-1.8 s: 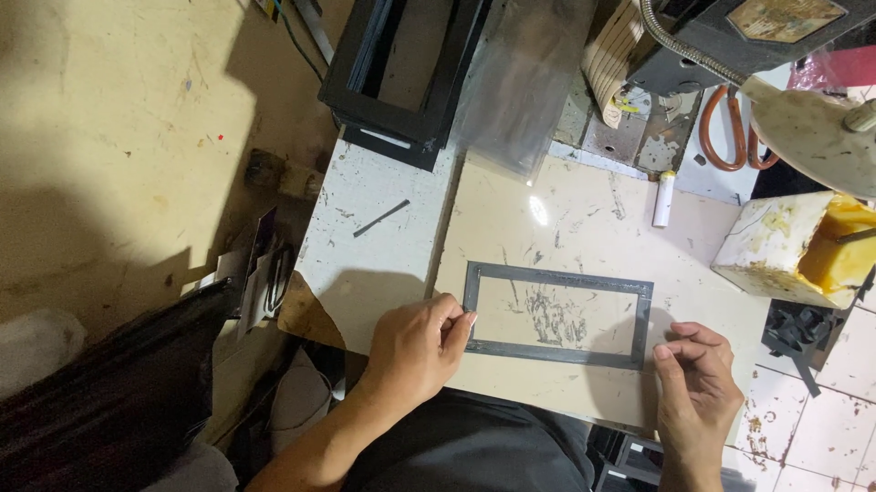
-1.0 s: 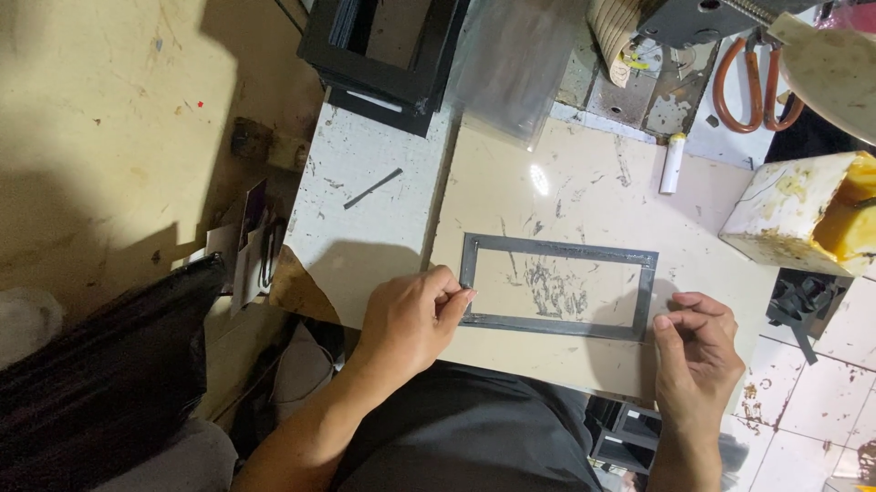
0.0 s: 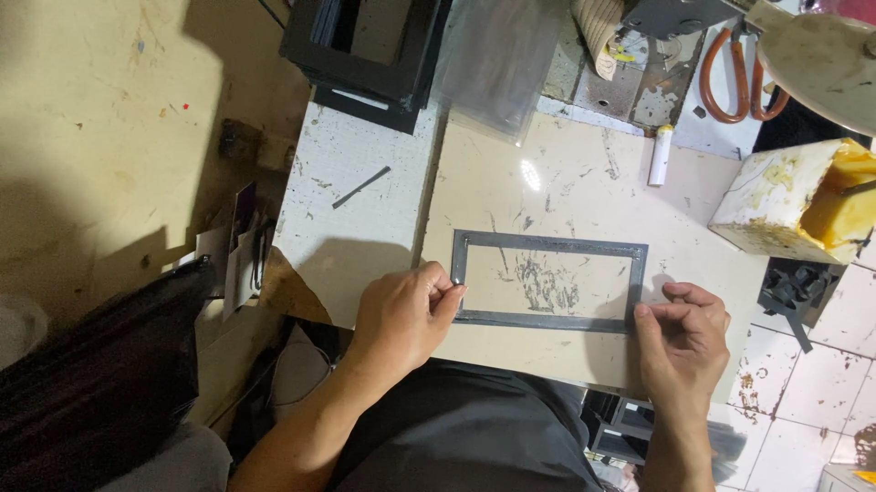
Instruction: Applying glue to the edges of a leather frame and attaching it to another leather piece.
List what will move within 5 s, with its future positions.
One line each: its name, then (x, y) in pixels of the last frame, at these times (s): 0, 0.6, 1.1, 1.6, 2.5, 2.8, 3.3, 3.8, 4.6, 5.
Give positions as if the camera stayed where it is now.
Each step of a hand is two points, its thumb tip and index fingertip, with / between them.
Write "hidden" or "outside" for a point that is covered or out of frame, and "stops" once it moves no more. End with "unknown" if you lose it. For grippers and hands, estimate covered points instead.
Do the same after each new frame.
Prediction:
black rectangular leather frame with clear film: (547, 282) (540, 274) (546, 276) (544, 278) (527, 280) (528, 280) (537, 280) (537, 276) (543, 280) (541, 284)
left hand: (460, 293)/(444, 299) (453, 291)/(434, 279) (581, 363)/(594, 320) (516, 360)/(520, 318) (455, 350)/(441, 310) (457, 307)/(445, 271) (487, 276)/(484, 233) (579, 300)/(578, 250) (603, 323)/(612, 255) (590, 319)/(601, 255)
right hand: (640, 310)/(645, 312) (695, 318)/(726, 307) (603, 316)/(664, 282) (626, 327)/(690, 290) (453, 259)/(495, 149) (458, 230)/(500, 144) (573, 246)/(644, 184) (596, 250)/(670, 192) (628, 261)/(691, 190) (612, 320)/(661, 241)

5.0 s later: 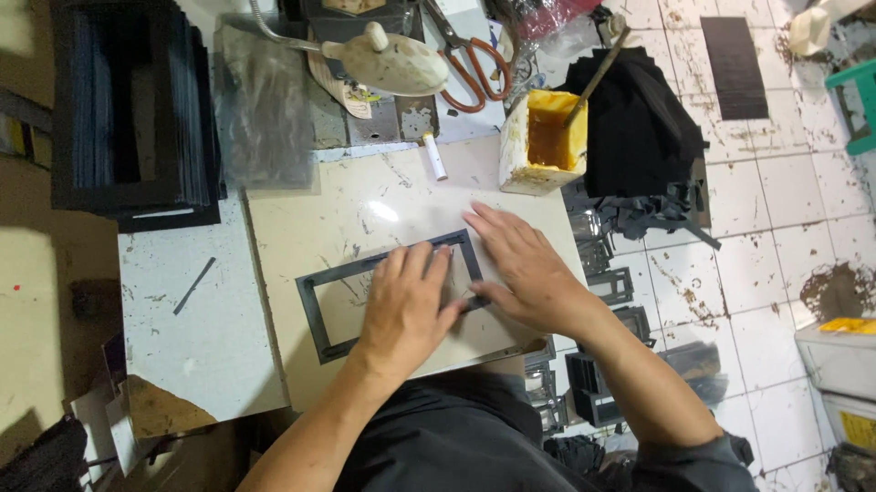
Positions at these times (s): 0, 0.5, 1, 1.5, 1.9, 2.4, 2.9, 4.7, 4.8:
black rectangular leather frame with clear film: (394, 295) (388, 294) (400, 287) (398, 287) (398, 288) (388, 292) (423, 311) hidden hidden
left hand: (462, 303)/(442, 247) (371, 345)/(361, 320) (398, 365)/(384, 335) (359, 384)/(340, 356) (322, 325)/(299, 299) (300, 306)/(271, 292) (326, 357)/(313, 350) unknown
right hand: (476, 295)/(472, 214) (426, 265)/(428, 184) (446, 318)/(464, 236) (478, 294)/(514, 215) (442, 253)/(454, 193) (437, 312)/(448, 254) (408, 400)/(402, 364) (488, 303)/(490, 302) (517, 302)/(516, 302)

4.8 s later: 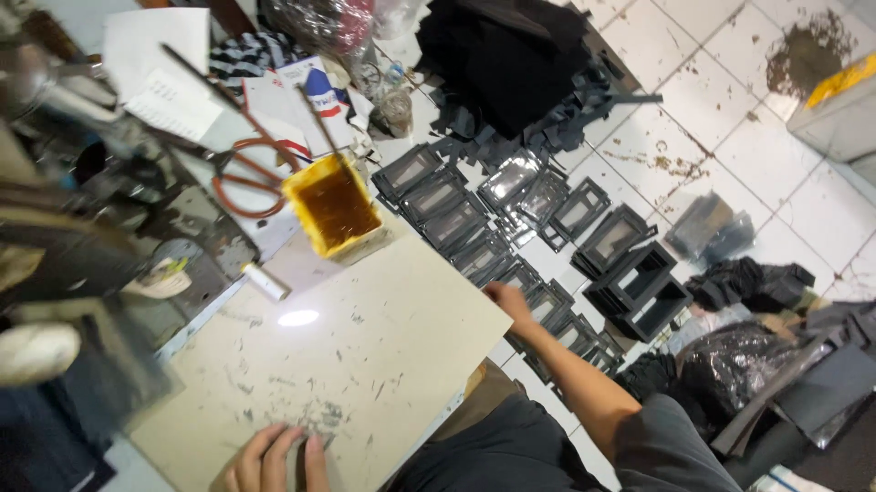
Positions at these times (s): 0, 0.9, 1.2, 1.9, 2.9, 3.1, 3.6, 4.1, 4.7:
black rectangular leather frame: hidden hidden outside outside (271, 435) (265, 434) (240, 455) (220, 466) (196, 475)
small white glue applicator stick: (266, 282) (278, 267) (284, 279) (333, 184) (327, 179) (340, 172) (253, 407) (192, 351) (198, 362)
right hand: (480, 295)/(480, 294) (281, 288)/(300, 260) (298, 289)/(309, 269) (338, 182)/(331, 157) (323, 164)/(318, 148) (338, 164)/(332, 145) (257, 381)/(230, 371) (192, 343)/(185, 330) (204, 353)/(185, 343)

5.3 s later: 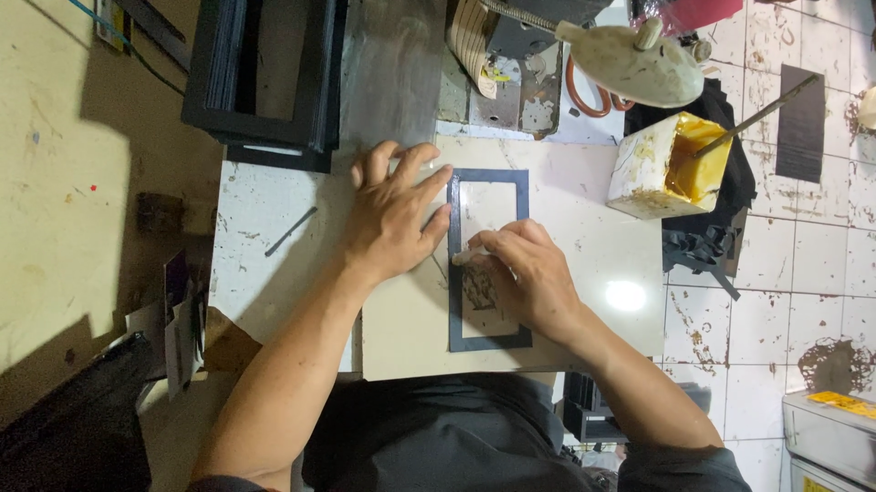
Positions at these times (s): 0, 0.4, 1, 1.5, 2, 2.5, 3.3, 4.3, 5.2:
black rectangular leather frame: (489, 260) (492, 258) (490, 263) (517, 266) (523, 264) (523, 264) (508, 250) (499, 229) (495, 262)
small white glue applicator stick: (469, 256) (472, 302) (509, 359) (695, 161) (705, 167) (500, 247) (453, 261) (690, 154) (684, 158)
left hand: (445, 213)/(442, 173) (446, 213)/(444, 174) (438, 211)/(439, 170) (482, 350)/(482, 328) (399, 308)/(375, 259) (420, 253)/(412, 206) (420, 236)/(402, 193) (475, 293)/(485, 270) (448, 242)/(437, 173)
right hand: (482, 260)/(474, 243) (482, 312)/(474, 290) (536, 373)/(525, 355) (705, 163)/(710, 148) (724, 159)/(721, 150) (519, 247)/(510, 232) (473, 264)/(455, 251) (709, 157)/(712, 141) (699, 150)/(690, 142)

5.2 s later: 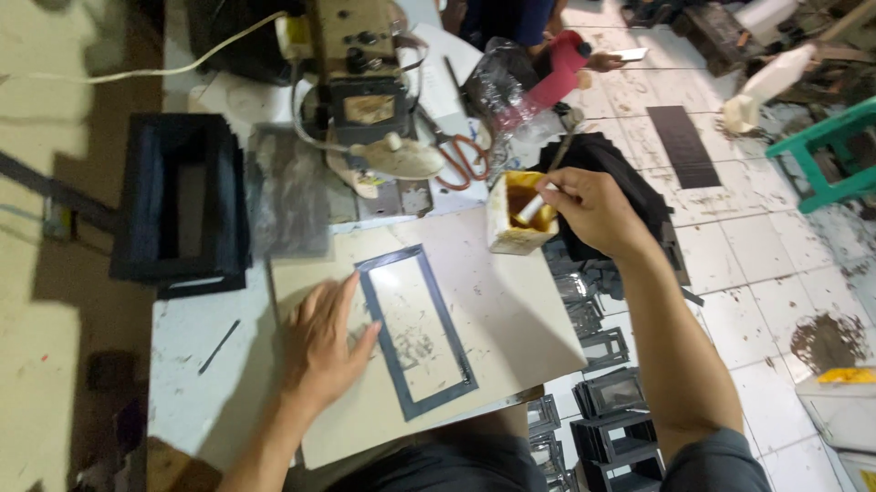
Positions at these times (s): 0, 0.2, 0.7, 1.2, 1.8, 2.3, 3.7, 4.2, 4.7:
small white glue applicator stick: (537, 204) (498, 264) (365, 263) (364, 278) (391, 349) (403, 399) (544, 201) (376, 325) (347, 326)
left hand: (375, 325)/(349, 270) (355, 294)/(341, 256) (352, 291)/(352, 266) (351, 293)/(353, 270) (364, 298)/(353, 272) (365, 298)/(353, 271) (341, 388)/(308, 336) (331, 329)/(307, 291) (338, 331)/(306, 293)
right hand: (542, 195)/(537, 190) (509, 251)/(498, 241) (376, 258)/(371, 247) (378, 272)/(369, 264) (421, 356)/(395, 337) (436, 418)/(406, 395) (552, 193)/(549, 185) (397, 320)/(383, 305) (368, 321)/(353, 309)

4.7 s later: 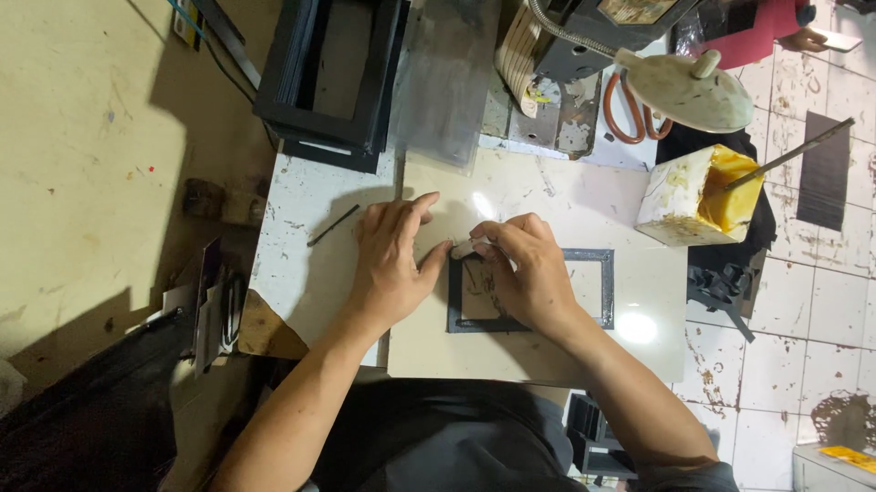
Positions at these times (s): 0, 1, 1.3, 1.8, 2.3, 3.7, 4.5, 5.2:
black rectangular leather frame: (531, 290) (523, 288) (535, 286) (535, 297) (532, 312) stops
small white glue applicator stick: (469, 247) (487, 345) (617, 204) (602, 172) (604, 180) stops
left hand: (444, 246)/(433, 195) (440, 245)/(427, 193) (462, 264)/(459, 224) (506, 340)/(505, 319) (468, 233)/(465, 205) (461, 137)/(464, 115) (463, 131)/(469, 117) (449, 138)/(466, 116)
right hand: (485, 250)/(477, 232) (513, 350)/(502, 332) (628, 243)/(624, 222) (584, 211)/(590, 182) (614, 287)/(620, 265) (610, 298)/(606, 283) stops

